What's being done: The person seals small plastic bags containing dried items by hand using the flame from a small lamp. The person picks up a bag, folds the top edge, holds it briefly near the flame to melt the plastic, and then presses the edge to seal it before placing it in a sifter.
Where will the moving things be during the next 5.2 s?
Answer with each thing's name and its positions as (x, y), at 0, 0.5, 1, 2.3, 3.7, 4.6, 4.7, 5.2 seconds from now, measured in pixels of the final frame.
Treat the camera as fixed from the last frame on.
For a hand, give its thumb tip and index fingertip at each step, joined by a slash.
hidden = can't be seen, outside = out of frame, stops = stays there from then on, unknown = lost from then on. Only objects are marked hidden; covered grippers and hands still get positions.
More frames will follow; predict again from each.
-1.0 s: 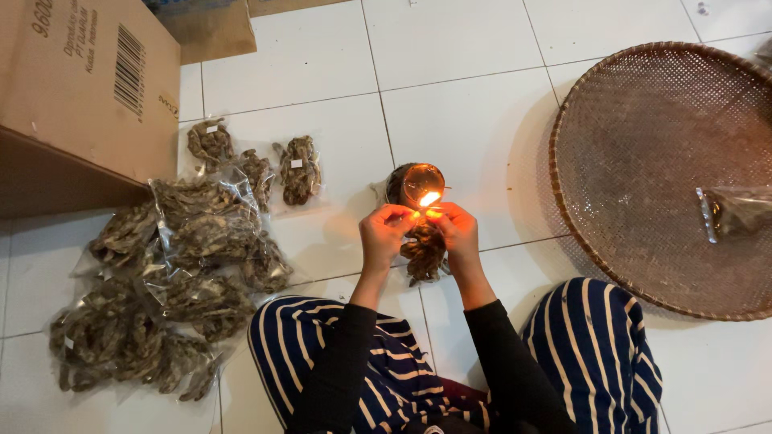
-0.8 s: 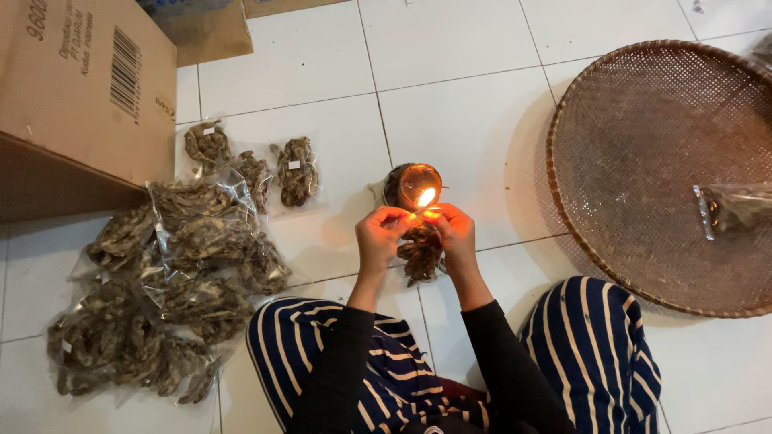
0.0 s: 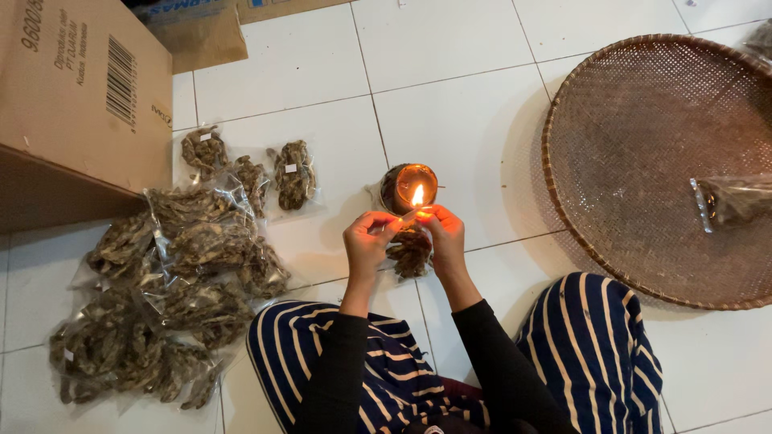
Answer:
small clear plastic bag of dried items: (409, 250) (403, 252) (400, 253) (426, 241) stops
left hand: (398, 222)/(394, 222) (392, 224)/(387, 223) (387, 225)/(383, 226) (411, 216)/(406, 215) stops
right hand: (424, 216)/(417, 216) (421, 216)/(414, 216) (419, 216)/(407, 220) (453, 208)/(450, 206) (464, 209)/(459, 207) (470, 216)/(462, 217) stops

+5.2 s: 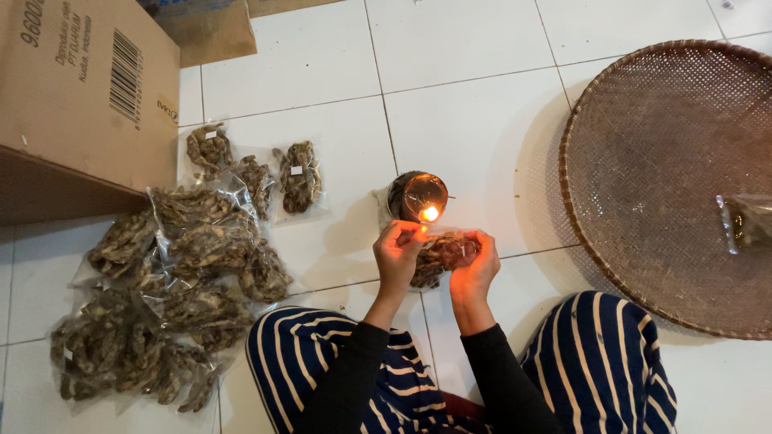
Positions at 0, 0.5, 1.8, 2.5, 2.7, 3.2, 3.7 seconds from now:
small clear plastic bag of dried items: (438, 256) (426, 256) (423, 250) (414, 268) (407, 269) stops
left hand: (423, 230)/(418, 232) (400, 220)/(402, 224) (395, 222)/(398, 225) (386, 226)/(388, 229) (384, 230)/(383, 233) (379, 234)/(380, 239) (389, 247)/(388, 249)
right hand: (482, 234)/(475, 237) (469, 231)/(463, 230) (462, 226)/(459, 224) (437, 264)/(438, 261) (423, 278)/(423, 274) (402, 277)/(411, 255) (419, 273)/(419, 269)

